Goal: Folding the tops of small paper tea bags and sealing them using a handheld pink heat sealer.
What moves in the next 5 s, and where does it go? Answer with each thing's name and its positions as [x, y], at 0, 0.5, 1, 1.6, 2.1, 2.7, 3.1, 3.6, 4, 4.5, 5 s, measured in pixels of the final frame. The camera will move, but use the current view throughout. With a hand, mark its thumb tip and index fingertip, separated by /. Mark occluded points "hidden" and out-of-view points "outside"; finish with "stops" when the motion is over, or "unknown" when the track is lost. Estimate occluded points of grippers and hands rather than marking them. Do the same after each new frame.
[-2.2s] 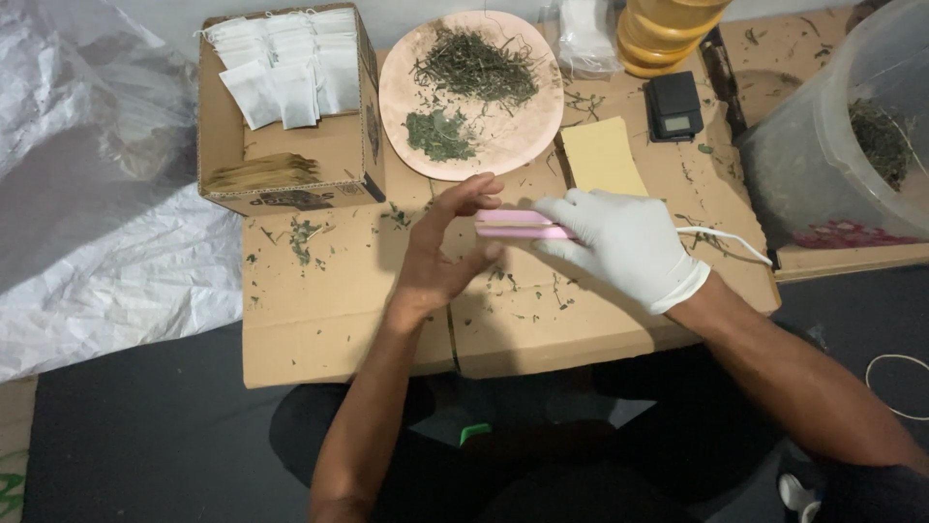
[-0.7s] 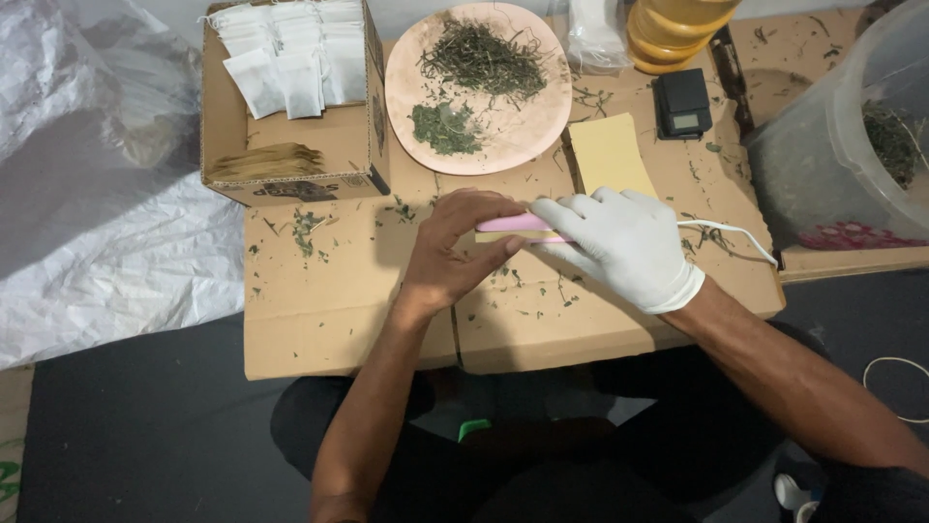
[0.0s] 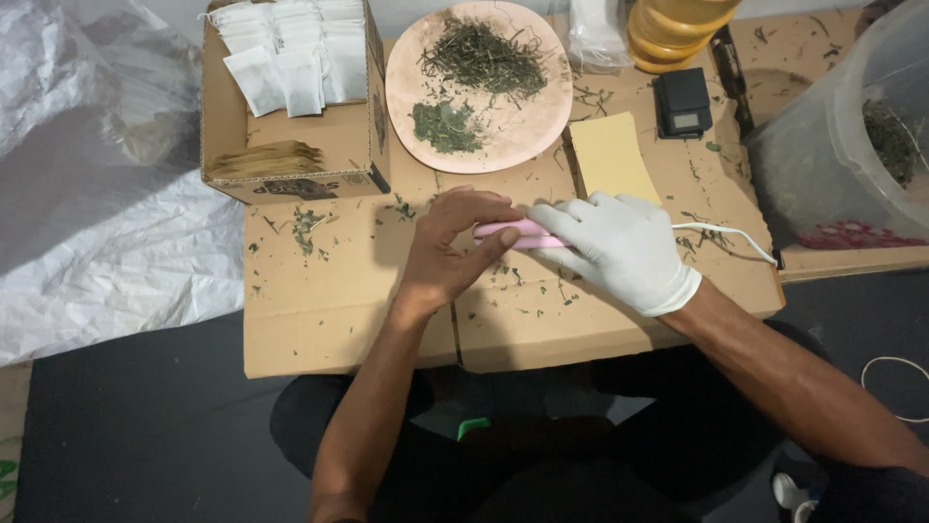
pink heat sealer: [537, 234] [540, 235] [540, 235] [541, 231] [542, 224] [546, 224] stops
brown paper tea sachet: hidden hidden [512, 217] [492, 231] [518, 227] [516, 227] [519, 226] [513, 239] [503, 248] stops
left hand: [522, 233]/[521, 213] [514, 223]/[518, 213] [504, 207]/[517, 214] [529, 233]/[524, 210] [519, 226]/[521, 199] [505, 232]/[507, 193] [516, 253]/[514, 195] [514, 241]/[520, 218] [508, 211]/[510, 217] [469, 199]/[538, 245] [468, 199]/[540, 244]
right hand: [537, 244]/[535, 215] [532, 251]/[533, 222] [532, 257]/[527, 225] [529, 252]/[527, 223] [535, 241]/[536, 215] [547, 241]/[553, 215] [548, 240]/[554, 214] [545, 243]/[544, 217] [545, 250]/[536, 217] stops

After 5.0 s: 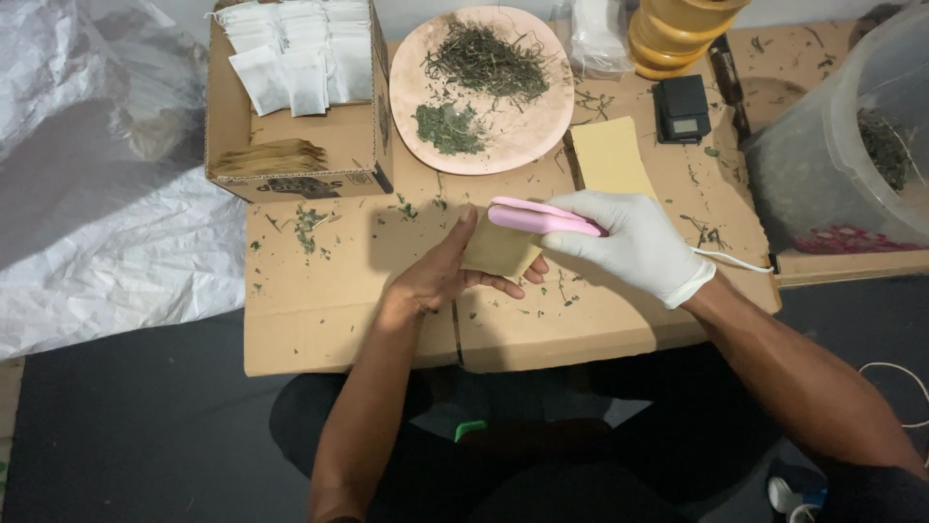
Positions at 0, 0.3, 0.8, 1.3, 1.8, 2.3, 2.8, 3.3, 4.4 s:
pink heat sealer: [552, 219] [550, 217] [550, 218] [549, 214] [539, 224] [540, 225] [561, 210] [582, 207] [697, 195]
brown paper tea sachet: [502, 250] [501, 249] [506, 251] [504, 244] [490, 223] [491, 224] [519, 237] [495, 207] [471, 180]
left hand: [471, 199]/[542, 244] [472, 201]/[542, 240] [507, 249]/[533, 245] [500, 234]/[521, 227] [523, 216]/[507, 184] [519, 222]/[514, 193] [494, 216]/[511, 206] [463, 196]/[478, 198] [439, 179]/[445, 207]
right hand: [546, 243]/[540, 210] [544, 241]/[539, 206] [545, 241]/[538, 209] [544, 238]/[540, 204] [532, 239]/[537, 215] [532, 242]/[538, 219] [554, 234]/[554, 202] [559, 240]/[560, 168] [684, 214]/[715, 206]

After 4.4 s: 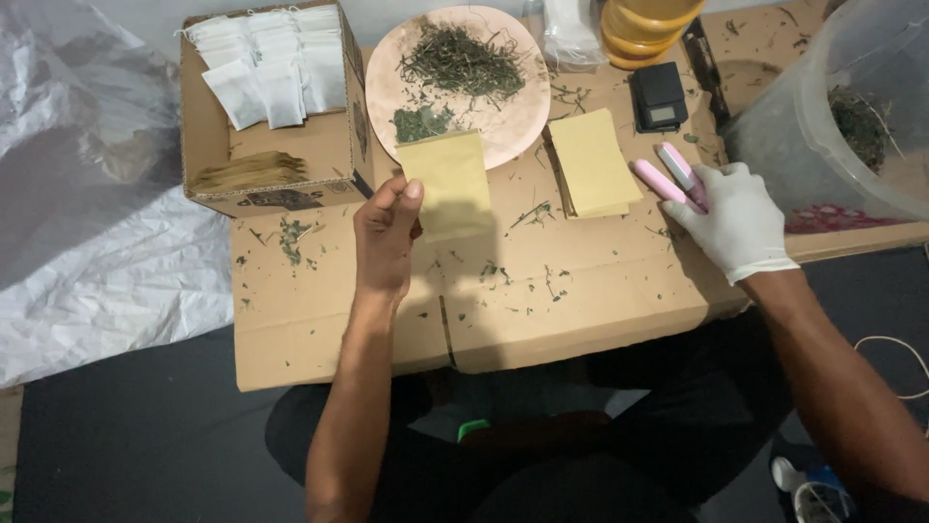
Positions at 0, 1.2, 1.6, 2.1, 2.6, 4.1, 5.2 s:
pink heat sealer: [678, 185] [678, 188] [671, 185] [659, 179] [668, 178] stops
brown paper tea sachet: [447, 185] [446, 183] [450, 184] [448, 184] [455, 181] [431, 211] [274, 140]
left hand: [415, 186]/[424, 213] [417, 186]/[425, 212] [419, 187]/[429, 205] [418, 186]/[422, 218] [421, 188]/[438, 208] [425, 191]/[416, 176] [248, 131]/[262, 124]
right hand: [666, 205]/[697, 195] [665, 218]/[699, 160] [663, 212]/[692, 201] [644, 207]/[686, 207] [638, 174]/[639, 159] [512, 219]/[502, 203] [501, 242]/[492, 226]

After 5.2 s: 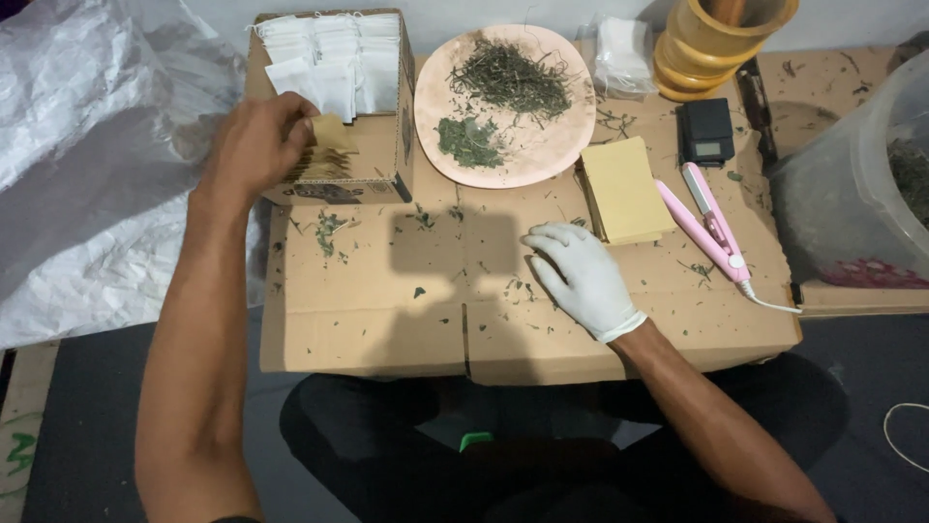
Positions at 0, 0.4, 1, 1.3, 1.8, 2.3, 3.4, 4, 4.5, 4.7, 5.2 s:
white tea bag: [290, 80] [290, 80] [290, 80] [299, 74] [312, 66] [322, 59] [335, 2] [518, 200] [542, 213] [537, 227] [530, 209]
left hand: [302, 124]/[315, 119] [309, 139]/[313, 134] [298, 90]/[294, 119] [311, 77]/[310, 85] [352, 98]/[323, 108] [305, 95]/[309, 69] [322, 20]/outside [495, 199]/[469, 126] [521, 216]/[504, 145] [538, 219]/[529, 193] [520, 205]/[514, 200]
right hand: [530, 257]/[523, 241] [524, 246]/[517, 228] [526, 237]/[517, 225] [529, 239]/[519, 224] [528, 237]/[520, 224] [528, 236]/[520, 224] [533, 236]/[522, 223] [566, 189]/[580, 133] [544, 201]/[544, 197] [548, 209]/[546, 203] [576, 219]/[574, 160]

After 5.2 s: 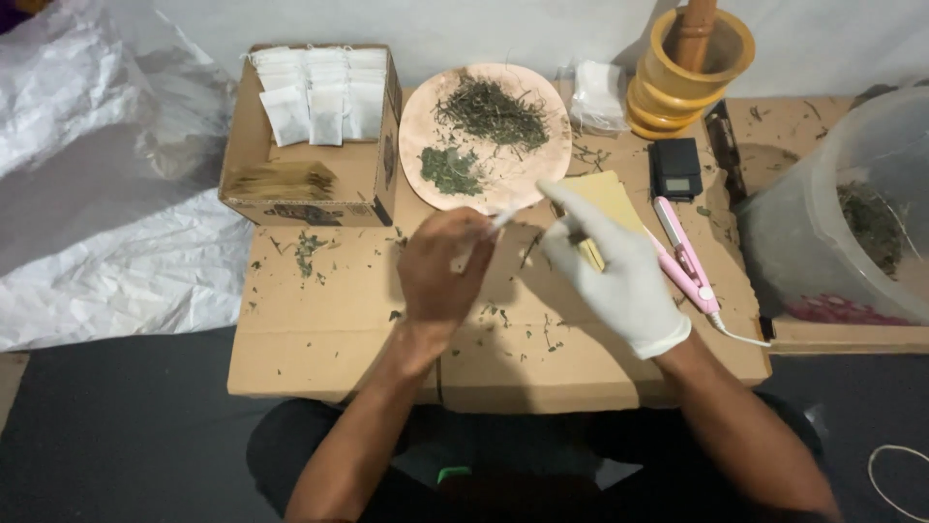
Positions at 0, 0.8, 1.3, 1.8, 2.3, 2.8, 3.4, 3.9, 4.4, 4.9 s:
pink heat sealer: [684, 259] [684, 259] [684, 259] [684, 259] [684, 259] [684, 259] [685, 246] [734, 256] [582, 248] [541, 257]
white tea bag: [491, 230] [559, 239] [544, 267] [532, 275] [524, 265] [485, 241] [469, 235] [476, 237] [496, 252] [511, 246]
left hand: [495, 230]/[487, 224] [536, 269]/[524, 253] [541, 285]/[534, 217] [529, 272]/[514, 209] [525, 266]/[507, 205] [477, 244]/[451, 189] [465, 238]/[433, 183] [471, 242]/[441, 185] [494, 260]/[475, 209] [503, 270]/[492, 212]
right hand: [546, 244]/[543, 188] [586, 235]/[579, 154] [560, 266]/[544, 181] [551, 270]/[539, 185] [552, 267]/[544, 183] [667, 258]/[710, 220] [682, 276]/[710, 269] [723, 285]/[732, 241] [582, 272]/[581, 246] [536, 279]/[535, 241]

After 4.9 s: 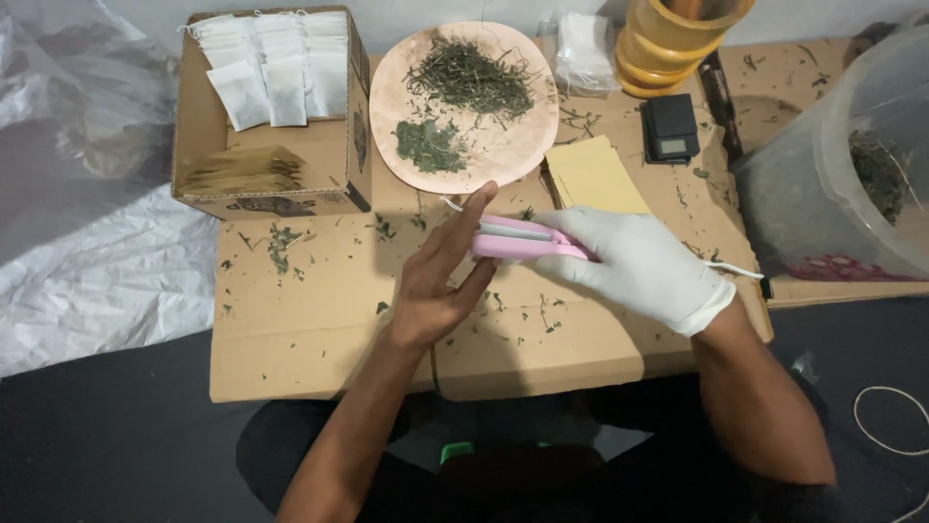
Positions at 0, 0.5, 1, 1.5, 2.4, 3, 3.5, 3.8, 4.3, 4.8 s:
pink heat sealer: [537, 241] [545, 239] [540, 239] [541, 238] [527, 233] [518, 236] [514, 233] [512, 235] [519, 235] [516, 224]
white tea bag: [505, 232] [514, 258] [513, 261] [512, 261] [496, 240] [494, 241] [495, 241] [486, 236] [484, 251] [482, 245]
left hand: [497, 258]/[483, 197] [504, 260]/[487, 193] [504, 260]/[486, 194] [505, 260]/[484, 194] [496, 258]/[479, 196] [490, 251]/[489, 220] [487, 246]/[489, 220] [479, 254]/[471, 201] [493, 250]/[504, 222] [492, 241]/[487, 233]
right hand: [534, 265]/[529, 222] [539, 264]/[536, 224] [537, 260]/[529, 223] [536, 262]/[527, 224] [524, 252]/[519, 220] [517, 252]/[519, 222] [513, 242]/[511, 223] [516, 253]/[507, 220] [521, 257]/[505, 235] [523, 246]/[504, 226]

